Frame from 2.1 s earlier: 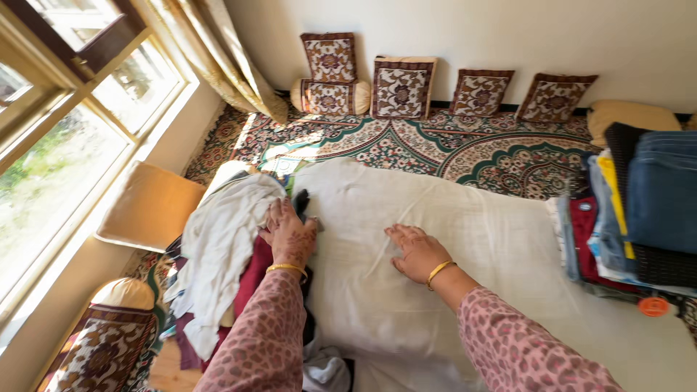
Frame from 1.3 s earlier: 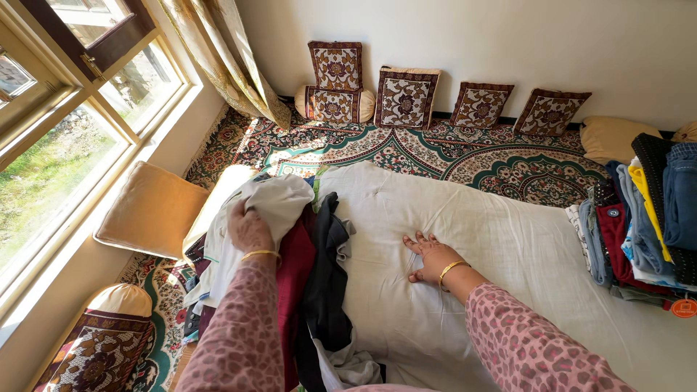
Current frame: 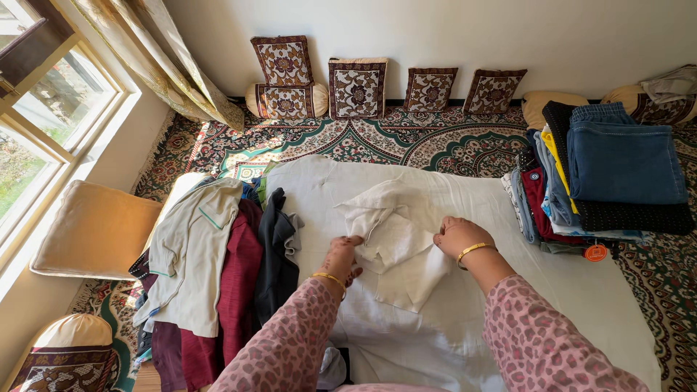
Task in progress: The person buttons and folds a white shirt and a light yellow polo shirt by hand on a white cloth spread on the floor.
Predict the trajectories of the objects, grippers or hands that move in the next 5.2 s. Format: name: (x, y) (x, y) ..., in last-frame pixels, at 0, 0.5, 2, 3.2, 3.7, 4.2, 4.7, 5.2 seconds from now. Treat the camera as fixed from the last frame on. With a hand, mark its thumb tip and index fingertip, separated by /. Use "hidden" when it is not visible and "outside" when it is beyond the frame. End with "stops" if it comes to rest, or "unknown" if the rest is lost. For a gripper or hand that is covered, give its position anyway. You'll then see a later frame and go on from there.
white long-sleeved shirt: (397, 240) (403, 250) (414, 205) (409, 255) (392, 272) (399, 270) stops
left hand: (366, 244)/(351, 248) (375, 220)/(404, 218) (359, 177)/(365, 161) (337, 171)/(337, 159) (382, 272)/(381, 240) (388, 249)/(388, 221) (381, 232)/(378, 217) (385, 223)/(385, 215)
right hand: (440, 237)/(447, 240) (447, 183)/(447, 158) (536, 124)/(531, 116) (506, 176)/(504, 158) (409, 266)/(409, 237) (410, 246)/(410, 238) (426, 234)/(429, 233) (415, 229)/(427, 233)

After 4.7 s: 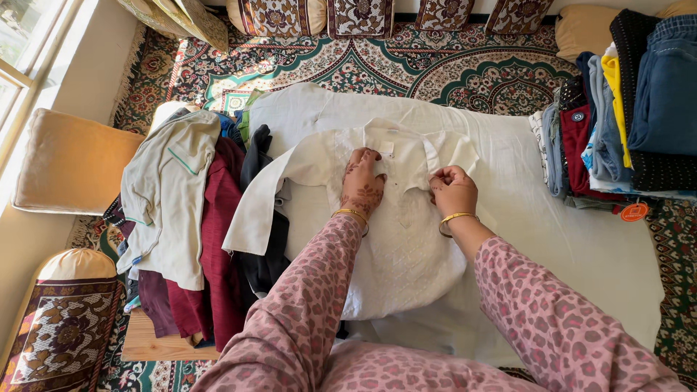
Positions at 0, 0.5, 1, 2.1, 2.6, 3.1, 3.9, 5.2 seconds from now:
left hand: (382, 177)/(378, 160) (386, 166)/(386, 158) (389, 163)/(391, 159) (391, 162)/(392, 159) (392, 161)/(392, 158) (395, 164)/(393, 162) (394, 163)/(396, 162) (393, 170)/(394, 161)
right hand: (432, 180)/(435, 179) (420, 174)/(433, 178) (418, 189)/(436, 195) (425, 187)/(435, 176) (415, 157)/(422, 157) (398, 165)/(402, 165) (398, 167)/(400, 168) (397, 171)/(400, 170)

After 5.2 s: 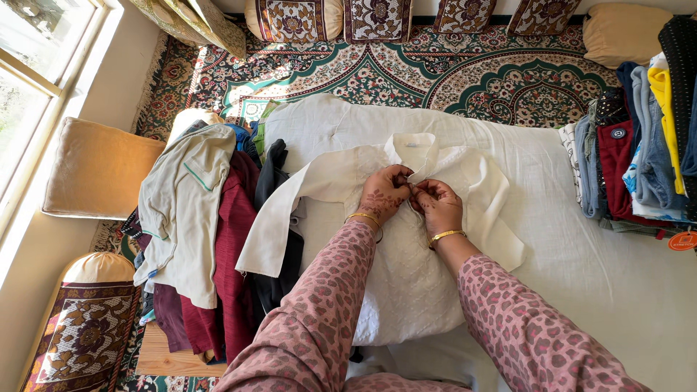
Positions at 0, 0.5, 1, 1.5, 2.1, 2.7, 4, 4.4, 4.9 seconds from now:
left hand: (409, 187)/(411, 177) (405, 189)/(411, 182) (404, 189)/(409, 180) (406, 178)/(406, 173) (405, 175)/(406, 168) (411, 209)/(411, 200) (412, 206)/(411, 203) (415, 210)/(412, 208) (413, 207)/(407, 206)
right hand: (414, 188)/(417, 187) (414, 193)/(415, 189) (416, 189)/(415, 189) (412, 189)/(416, 190) (424, 201)/(427, 200) (430, 204)/(430, 201) (419, 209)/(423, 206) (419, 210)/(421, 207) (418, 212)/(419, 211)

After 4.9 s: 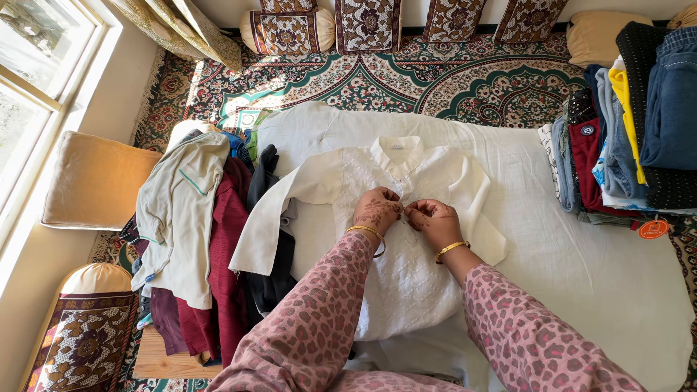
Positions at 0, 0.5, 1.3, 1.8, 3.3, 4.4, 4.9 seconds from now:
white long-sleeved shirt: (404, 240) (404, 240) (398, 234) (440, 166) (387, 187) (390, 182) (390, 182)
left hand: (401, 206)/(396, 206) (400, 211)/(398, 205) (343, 150)/(328, 144) (424, 102)/(407, 76) (287, 188)/(293, 167) (368, 201)/(353, 167) (366, 204)/(353, 168)
right hand: (408, 212)/(408, 211) (410, 207)/(413, 210) (449, 171)/(482, 160) (555, 125)/(578, 112) (499, 213)/(494, 211) (365, 182)/(359, 154) (415, 125)/(429, 111)

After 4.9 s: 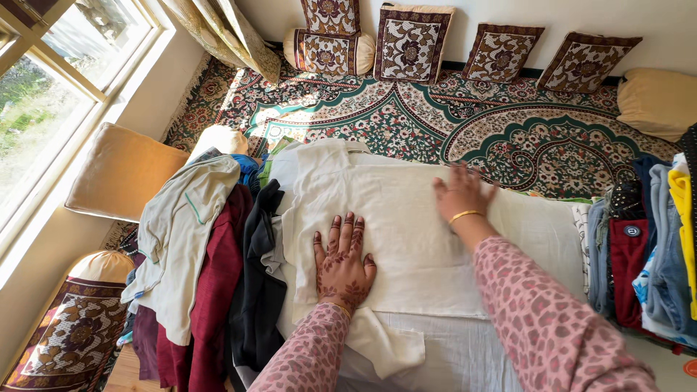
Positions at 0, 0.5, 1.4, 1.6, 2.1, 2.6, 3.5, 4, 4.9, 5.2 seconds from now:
left hand: (369, 259)/(360, 218) (368, 259)/(360, 219) (364, 267)/(373, 256) (357, 221)/(362, 211) (332, 266)/(329, 221) (322, 248)/(328, 217) (307, 264)/(304, 263) (369, 302)/(387, 285) (344, 299)/(365, 288) (330, 284)/(336, 249)
right hand: (436, 178)/(453, 163) (460, 238)/(476, 216) (503, 282)/(507, 274) (502, 261)/(508, 257) (489, 269)/(510, 270) (500, 287)/(515, 286) (514, 312)/(532, 328) (503, 292)/(502, 285) (416, 288)/(424, 256) (379, 285)/(380, 261)

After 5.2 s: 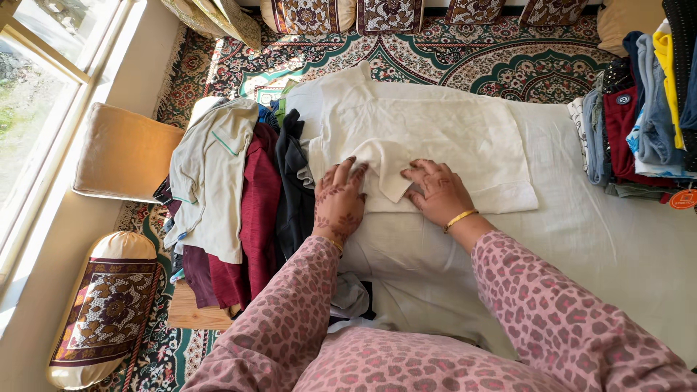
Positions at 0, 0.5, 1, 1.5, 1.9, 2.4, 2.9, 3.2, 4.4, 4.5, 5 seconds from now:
white long-sleeved shirt: (416, 155) (417, 156) (419, 156) (415, 153) (417, 154) (415, 154) (415, 155) (421, 154) (421, 154) (421, 154) (424, 168)
left hand: (363, 199)/(365, 166) (363, 199)/(355, 161) (363, 200)/(351, 147) (360, 198)/(345, 144) (342, 194)/(348, 166) (337, 198)/(346, 189) (345, 202)/(342, 192) (398, 182)/(403, 165) (384, 120)/(400, 96) (383, 117)/(398, 96) (381, 128)/(391, 123)
right hand: (407, 194)/(404, 174) (433, 143)/(434, 142) (412, 174)/(409, 156) (433, 154)/(435, 146) (456, 182)/(444, 155) (453, 194)/(441, 160) (449, 197)/(444, 168) (426, 186)/(425, 152) (484, 131)/(469, 99) (482, 124)/(462, 98) (485, 141)/(487, 137)

